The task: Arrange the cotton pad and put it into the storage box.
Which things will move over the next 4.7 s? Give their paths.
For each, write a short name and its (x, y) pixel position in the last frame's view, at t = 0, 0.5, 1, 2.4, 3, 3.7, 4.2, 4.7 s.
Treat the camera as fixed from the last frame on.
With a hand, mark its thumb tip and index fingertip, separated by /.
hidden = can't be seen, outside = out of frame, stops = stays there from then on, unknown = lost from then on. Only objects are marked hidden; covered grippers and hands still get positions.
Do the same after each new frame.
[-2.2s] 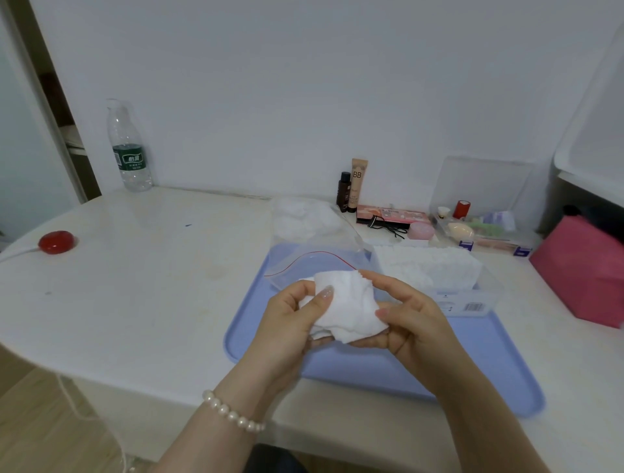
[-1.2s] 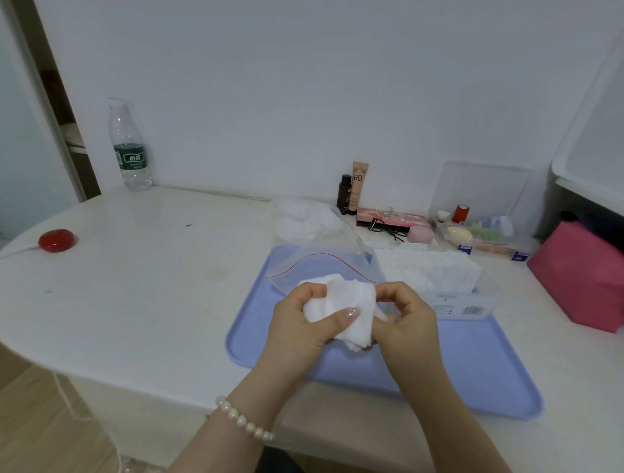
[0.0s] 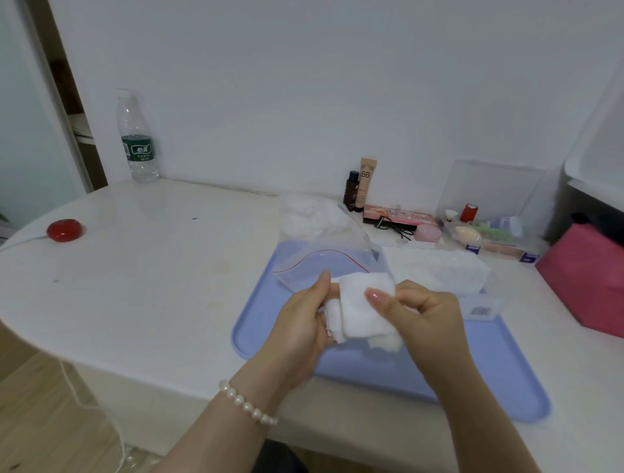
stack of white cotton pads: (363, 309) (356, 316) (339, 302) (351, 306) (351, 306) (360, 310) (362, 309) (381, 295)
left hand: (327, 272)/(363, 288) (351, 292)/(366, 301) (325, 277)/(329, 271) (333, 272)/(367, 288) (347, 287)/(360, 286) (356, 294)/(370, 293) (359, 299)/(370, 288) (362, 281)/(371, 281)
right hand: (365, 291)/(379, 317) (355, 296)/(371, 320) (398, 303)/(399, 284) (373, 295)/(375, 300) (414, 286)/(434, 278) (374, 294)/(386, 284) (369, 301)/(373, 290) (395, 285)/(401, 289)

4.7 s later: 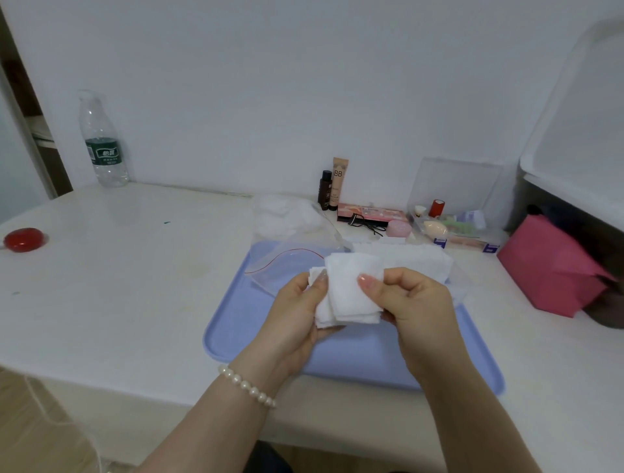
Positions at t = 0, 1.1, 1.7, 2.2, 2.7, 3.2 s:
stack of white cotton pads: (348, 290) (419, 313) (429, 262) (413, 272) (411, 279) (418, 281)
left hand: (330, 277)/(340, 277) (418, 346)/(406, 286) (413, 283)/(414, 272) (406, 278)/(403, 275) (409, 277)/(405, 257) (420, 294)/(409, 248)
right hand: (359, 280)/(365, 283) (401, 301)/(407, 306) (417, 261)/(437, 254) (418, 279)/(428, 261) (404, 265)/(420, 278) (417, 268)/(422, 273)

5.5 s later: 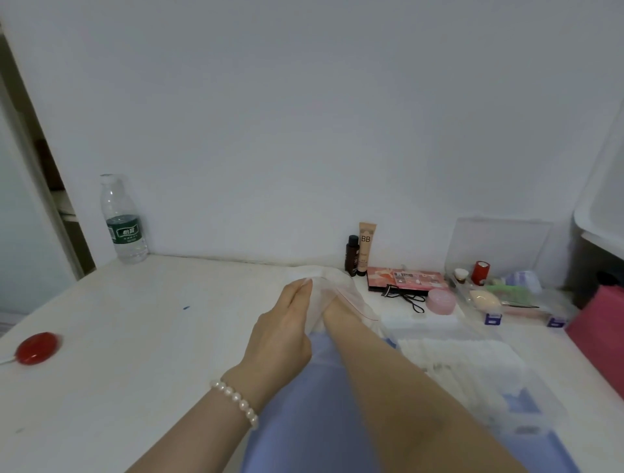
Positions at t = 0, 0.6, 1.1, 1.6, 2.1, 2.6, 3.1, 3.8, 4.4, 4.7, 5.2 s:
stack of white cotton pads: hidden (341, 306) (345, 375) (349, 395) (344, 402) (364, 404) (355, 428) (362, 426) (380, 442) (369, 436) (376, 438)
clear zip bag with red seal: hidden (334, 311) (327, 323) (334, 332) stops

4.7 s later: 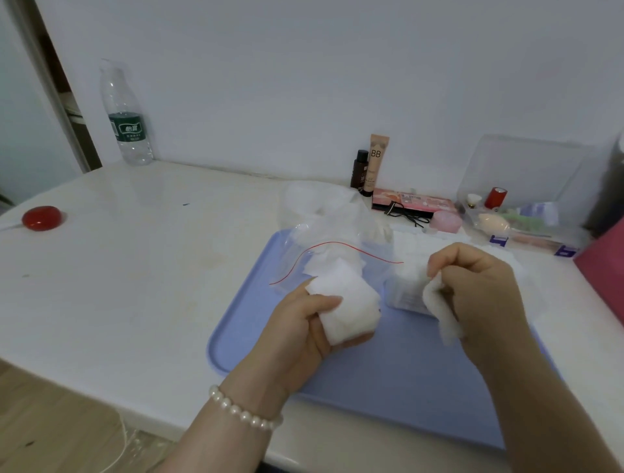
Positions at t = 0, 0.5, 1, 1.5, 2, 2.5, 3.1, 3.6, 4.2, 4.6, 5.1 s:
stack of white cotton pads: (345, 304) (351, 304) (346, 306) (333, 301) (337, 306) (339, 300) (359, 315) (361, 320) (362, 315) (356, 315) (352, 313)
left hand: (350, 309)/(359, 279) (342, 328)/(369, 286) (344, 318)/(364, 281) (339, 293)/(361, 275) (335, 297)/(360, 280) (321, 276)/(361, 270) (358, 340)/(371, 297) (361, 293)/(384, 291) (338, 285)/(368, 281) (357, 283)/(379, 284) (335, 277)/(369, 276)
right hand: (436, 278)/(429, 282) (344, 326)/(341, 281) (363, 287)/(350, 279) (360, 293)/(348, 286) (351, 315)/(336, 284) (361, 306)/(355, 304) (387, 309)/(367, 267) (356, 303)/(363, 260) (366, 295)/(372, 263) (360, 295)/(366, 275) (361, 281)/(371, 287)

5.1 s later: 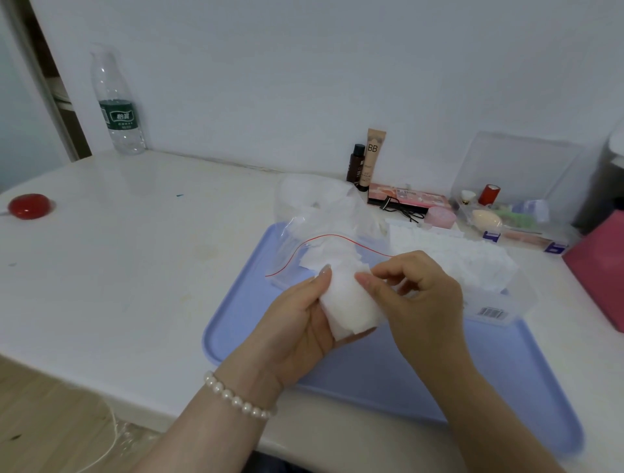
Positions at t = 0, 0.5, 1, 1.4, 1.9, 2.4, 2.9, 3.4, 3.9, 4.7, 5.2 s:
stack of white cotton pads: (349, 304) (343, 303) (346, 297) (350, 290) (346, 298) (351, 300) (346, 296) (342, 297) stops
left hand: (333, 268)/(366, 268) (321, 270)/(356, 274) (318, 265)/(353, 266) (344, 295)/(361, 272) (347, 314)/(371, 278) (356, 307)/(369, 279) (332, 289)/(358, 269) (333, 288)/(362, 272) (334, 294)/(353, 275) (345, 302)/(356, 280) (355, 301)/(364, 278)
right hand: (358, 273)/(368, 278) (367, 269)/(364, 276) (369, 263)/(379, 279) (385, 247)/(390, 261) (362, 268)/(377, 266) (371, 265)/(373, 270) (379, 305)/(363, 251) (363, 291)/(361, 258) (359, 283)/(380, 269) (365, 296)/(358, 292) (341, 302)/(353, 292)

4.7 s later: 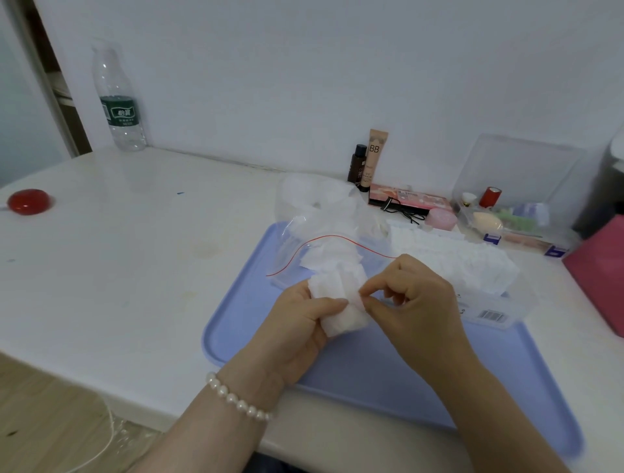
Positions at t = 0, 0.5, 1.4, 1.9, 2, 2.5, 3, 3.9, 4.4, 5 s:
left hand: (345, 303)/(357, 281) (356, 303)/(365, 279) (354, 300)/(359, 278) (342, 298)/(352, 278) (343, 300)/(356, 281) (344, 299)/(356, 271) (345, 302)/(361, 271) (348, 303)/(365, 273) (345, 296)/(353, 275) (334, 284)/(359, 269)
right hand: (365, 297)/(359, 293) (341, 303)/(354, 293) (363, 298)/(361, 309) (366, 287)/(364, 304) (356, 296)/(358, 314) (369, 283)/(361, 273) (350, 291)/(351, 267) (369, 290)/(366, 292) (357, 286)/(344, 297) (385, 272)/(361, 269)

